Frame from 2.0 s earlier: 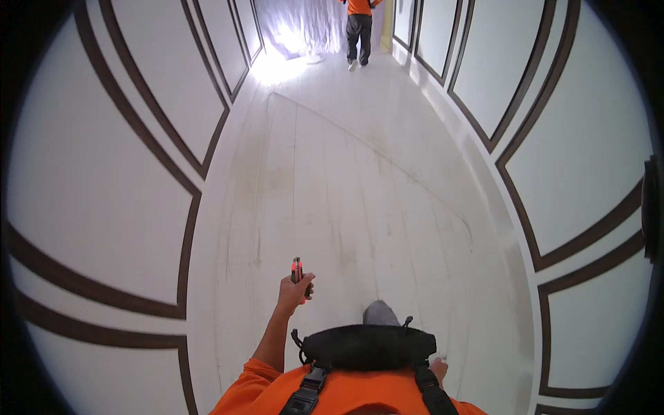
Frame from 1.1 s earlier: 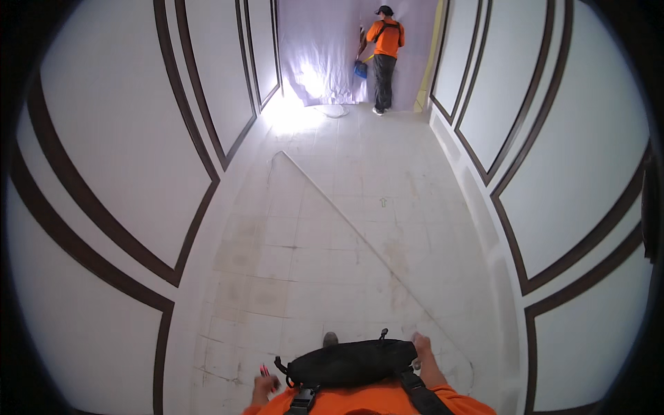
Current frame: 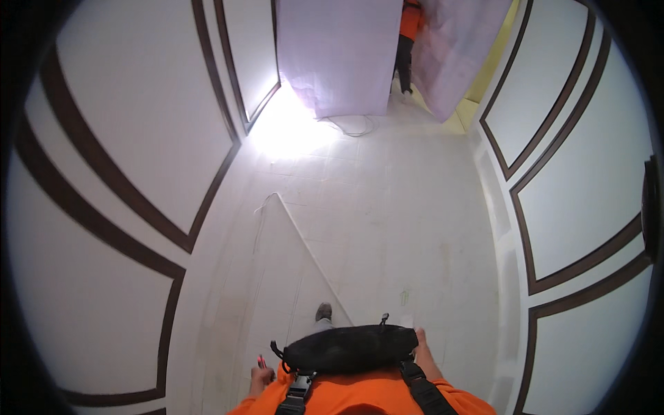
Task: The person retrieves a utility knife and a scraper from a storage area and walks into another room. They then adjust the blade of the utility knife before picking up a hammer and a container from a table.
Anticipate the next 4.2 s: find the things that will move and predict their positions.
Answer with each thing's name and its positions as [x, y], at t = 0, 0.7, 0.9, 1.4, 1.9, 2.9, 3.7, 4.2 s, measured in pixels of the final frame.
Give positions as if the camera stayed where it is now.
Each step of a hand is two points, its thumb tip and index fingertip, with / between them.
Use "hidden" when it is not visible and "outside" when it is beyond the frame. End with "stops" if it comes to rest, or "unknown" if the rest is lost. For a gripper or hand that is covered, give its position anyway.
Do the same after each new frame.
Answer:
red and black utility knife: [261, 364] [306, 201] [322, 205] [344, 100] [372, 68] [342, 45] [346, 43] [351, 46]
white-stained scraper: [408, 323] [418, 212] [425, 153] [420, 118] [416, 96] hidden hidden [380, 42]
lilac curtain: [334, 57] [334, 57] [334, 57] [334, 57] [334, 57] [316, 46] hidden hidden
lilac curtain: [459, 54] [459, 54] [459, 54] [459, 54] [459, 54] [453, 77] hidden hidden
left hand: [273, 374]/[272, 379] [315, 203]/[313, 206] [325, 202]/[325, 205] [346, 101]/[345, 104] [378, 69]/[377, 71] [345, 46]/[340, 45] [348, 44]/[347, 45] [354, 46]/[352, 47]
right hand: [402, 329]/[403, 330] [418, 222]/[422, 223] [425, 159]/[426, 159] [418, 168]/[421, 172] [416, 98]/[417, 102] [412, 66]/[413, 67] [388, 58]/[392, 60] [380, 42]/[382, 44]

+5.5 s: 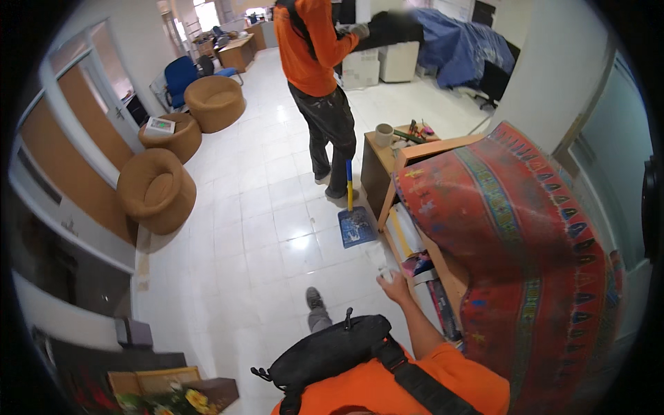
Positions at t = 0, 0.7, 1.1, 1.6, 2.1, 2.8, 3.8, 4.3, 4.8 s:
red and black utility knife: hidden [240, 212] [278, 154] [319, 111] [315, 116] [316, 113] [365, 113] [373, 120] [367, 114]
white-stained scraper: [383, 268] [361, 181] [372, 159] [351, 176] [376, 151] [393, 149] [403, 142] stops
round white container: [384, 134] [384, 134] [384, 134] [384, 134] [384, 134] [384, 134] [384, 129] [386, 120] [387, 118]
left hand: [286, 382]/[283, 378] [248, 215]/[246, 214] [284, 158]/[284, 159] [319, 113]/[325, 112] [314, 119]/[320, 116] [319, 116]/[318, 119] [366, 117]/[365, 120] [372, 120]/[371, 125] [365, 115]/[364, 119]
right hand: [379, 280]/[386, 278] [355, 197]/[363, 201] [364, 174]/[367, 180] [344, 189]/[346, 197] [367, 163]/[369, 170] [387, 168]/[393, 170] [380, 149]/[382, 153] [387, 144]/[389, 147] [388, 147]/[391, 150]

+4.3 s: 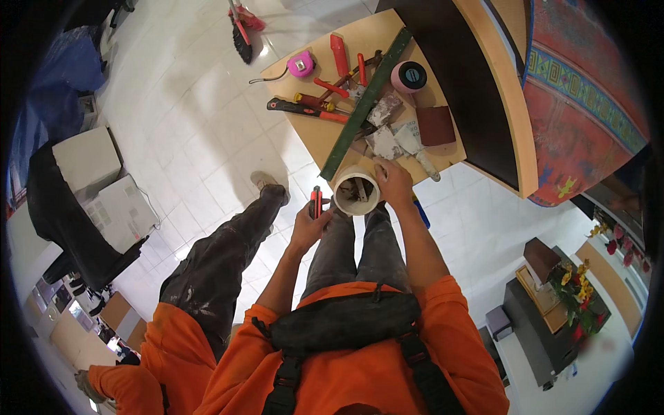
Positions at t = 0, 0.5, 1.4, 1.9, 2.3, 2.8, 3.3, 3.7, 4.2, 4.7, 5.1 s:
red and black utility knife: [316, 203] [293, 216] [291, 162] [352, 175] [387, 181] [416, 211] [422, 223] [424, 233] [418, 254] [419, 280] [422, 287]
silver knife blade: hidden hidden [394, 182] [407, 212] [431, 195] [444, 193] [450, 211] [459, 217] [451, 237] [458, 261] [460, 269]
black knife slider: hidden hidden hidden hidden hidden hidden [478, 230] [485, 223] [519, 246] [520, 264] [513, 271]
left hand: [331, 211]/[327, 203] [305, 222]/[304, 216] [305, 166]/[304, 159] [366, 175]/[367, 168] [405, 191]/[399, 184] [434, 212]/[427, 204] [455, 222]/[448, 221] [445, 215]/[445, 216] [439, 233]/[438, 231] [447, 266]/[449, 255] [452, 272]/[450, 261]
right hand: [379, 168]/[379, 160] [375, 161]/[379, 154] [396, 197]/[400, 191] [404, 226]/[400, 226] [429, 214]/[421, 211] [445, 211]/[438, 208] [463, 243]/[458, 228] [466, 237]/[462, 219] [511, 257]/[510, 238] [513, 278]/[508, 256] [504, 284]/[505, 264]

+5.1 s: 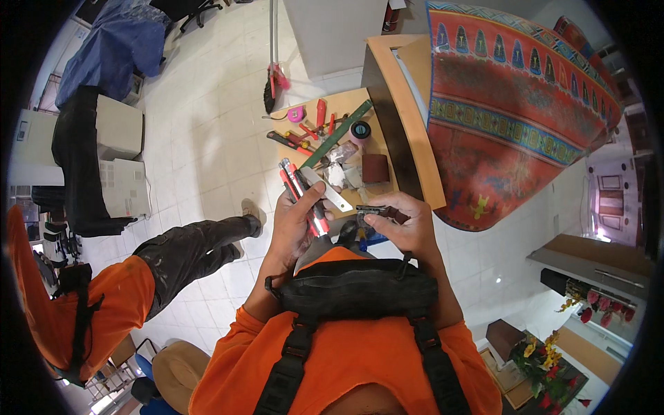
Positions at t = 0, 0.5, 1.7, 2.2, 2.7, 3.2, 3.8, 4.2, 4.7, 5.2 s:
red and black utility knife: [303, 195] [303, 197] [305, 205] [309, 203] [313, 203] [312, 206] [313, 209] [314, 208] [318, 208] [320, 206]
silver knife blade: [329, 192] [330, 193] [333, 197] [336, 194] [342, 197] [340, 198] [343, 205] stops
black knife slider: [378, 212] [380, 218] [378, 218] [381, 218] stops
left hand: [319, 185]/[324, 187] [319, 187]/[325, 189] [328, 192]/[328, 195] [332, 194]/[330, 194] [340, 194]/[338, 193] [341, 200]/[341, 199] [341, 203]/[335, 203] stops
right hand: [371, 220]/[370, 205] [371, 224]/[372, 209] [369, 223]/[367, 213] [370, 223]/[369, 213] [371, 223]/[369, 215] [369, 224]/[368, 216] [369, 226]/[366, 219] [369, 228]/[368, 221] [373, 225]/[368, 216] [372, 224]/[365, 212]

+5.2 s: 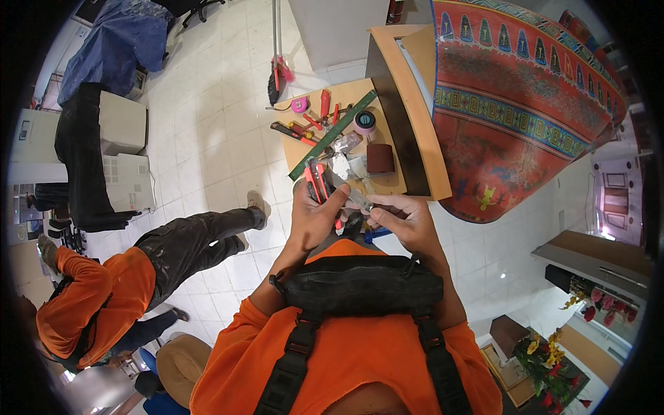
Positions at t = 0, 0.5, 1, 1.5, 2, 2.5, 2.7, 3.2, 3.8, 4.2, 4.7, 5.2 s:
red and black utility knife: [324, 193] [319, 189] [301, 171] [300, 171] [310, 171] [321, 171] [332, 172] [335, 177] stops
silver knife blade: [351, 193] [354, 177] [357, 191] [361, 198] [359, 199] [362, 196] hidden hidden hidden hidden hidden hidden
black knife slider: [388, 210] [395, 202] [401, 213] [403, 217] [402, 215] [391, 204] stops
left hand: [347, 188]/[338, 189] [313, 166]/[329, 170] [261, 162]/[294, 149] [262, 162]/[288, 150] unknown
right hand: [376, 211]/[369, 199] [384, 199]/[377, 189] [390, 212]/[384, 202] [393, 217]/[386, 207] [390, 217]/[383, 207] [380, 205]/[372, 196] [381, 199]/[373, 191] [380, 202]/[377, 195] [377, 204]/[376, 198] stops

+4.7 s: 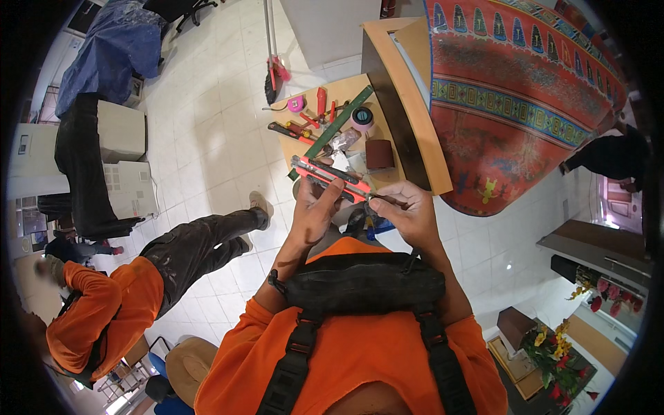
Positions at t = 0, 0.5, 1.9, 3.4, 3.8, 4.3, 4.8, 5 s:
red and black utility knife: [331, 178] [333, 181] [337, 185] [267, 231] [271, 219] [307, 176] [337, 173] [336, 186]
white-stained scraper: [359, 165] [359, 165] [359, 165] [366, 173] [364, 174] [307, 160] [346, 154] [348, 165]
left hand: [339, 180]/[331, 161] [339, 184]/[334, 163] [346, 191]/[342, 174] [276, 234]/[271, 224] [277, 218]/[277, 212] [304, 171]/[311, 174] [278, 140]/[279, 130] [286, 135]/[286, 132]
right hand: [376, 204]/[377, 195] [373, 205]/[378, 198] [367, 205]/[369, 198] [367, 188]/[377, 181] [365, 196]/[372, 191] [302, 189]/[316, 166] [329, 169]/[332, 171] [328, 182]/[333, 186]

